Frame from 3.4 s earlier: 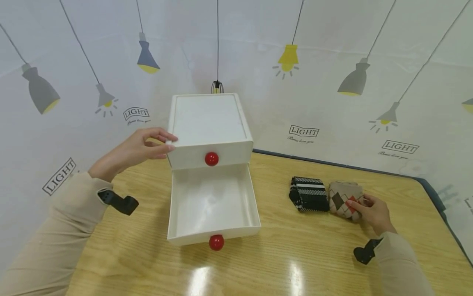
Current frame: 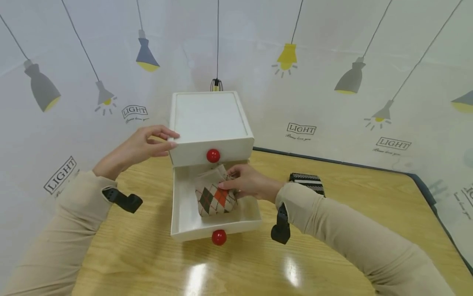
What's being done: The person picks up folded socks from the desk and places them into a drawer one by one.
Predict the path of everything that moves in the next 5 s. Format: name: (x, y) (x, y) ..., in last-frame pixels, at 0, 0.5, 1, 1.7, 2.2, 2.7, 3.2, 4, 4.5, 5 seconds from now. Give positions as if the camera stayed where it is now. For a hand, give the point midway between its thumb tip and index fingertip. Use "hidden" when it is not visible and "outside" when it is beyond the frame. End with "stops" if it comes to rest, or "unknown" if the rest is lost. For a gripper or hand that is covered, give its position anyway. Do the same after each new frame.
beige argyle folded socks: (216, 193) (208, 197) (207, 197) (210, 199) (211, 195) (211, 195) (211, 195) (211, 195) (211, 195) hidden
white drawer with red knob: (217, 231) (217, 231) (217, 231) (217, 231) (217, 231) (217, 231) (217, 231) (216, 218) (214, 191) (213, 178)
right hand: (224, 180) (219, 183) (217, 180) (223, 177) (230, 184) (234, 222) (231, 239) (222, 224) (218, 194) (216, 178)

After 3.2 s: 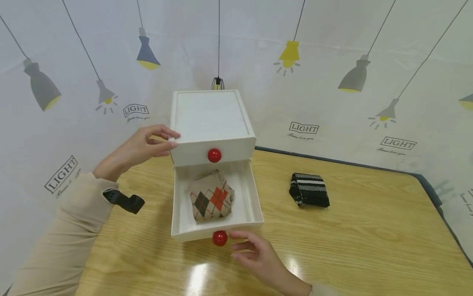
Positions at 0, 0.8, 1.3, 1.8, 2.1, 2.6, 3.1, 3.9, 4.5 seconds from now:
white drawer with red knob: (218, 232) (217, 218) (215, 192) (214, 178) (214, 173) stops
right hand: (232, 240) (223, 225) (219, 194) (217, 178) (217, 173) (218, 174) (218, 185) (215, 189) (215, 191)

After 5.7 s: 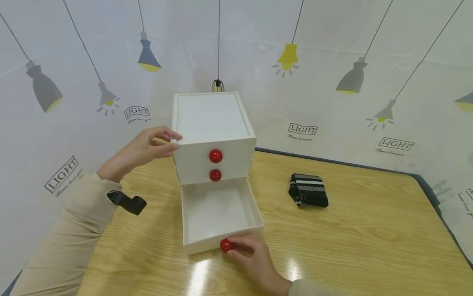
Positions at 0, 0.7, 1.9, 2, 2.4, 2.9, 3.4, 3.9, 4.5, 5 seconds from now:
right hand: (228, 241) (239, 243) (316, 177) (316, 179) (316, 181) (315, 182) (314, 181) (310, 185) (312, 183) (306, 179)

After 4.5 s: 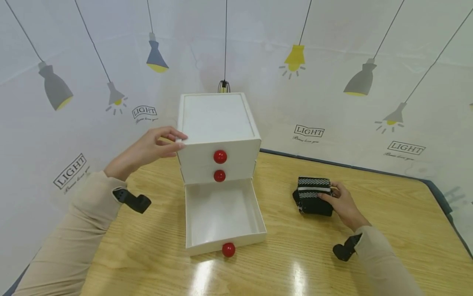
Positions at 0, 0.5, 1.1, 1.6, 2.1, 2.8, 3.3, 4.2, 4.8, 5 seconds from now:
black and white striped folded socks: (313, 196) (307, 193) (268, 199) (236, 208) (219, 210) stops
right hand: (318, 186) (311, 182) (274, 185) (244, 192) (229, 195) (230, 194) (232, 191) (240, 215) (237, 248) (233, 249)

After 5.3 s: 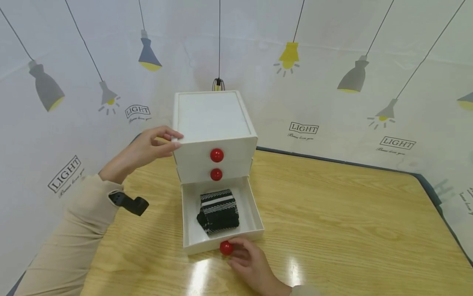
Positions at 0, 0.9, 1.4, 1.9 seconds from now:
white drawer with red knob: (225, 243) (218, 202) (216, 189) (216, 189)
right hand: (229, 247) (220, 203) (217, 189) (218, 188)

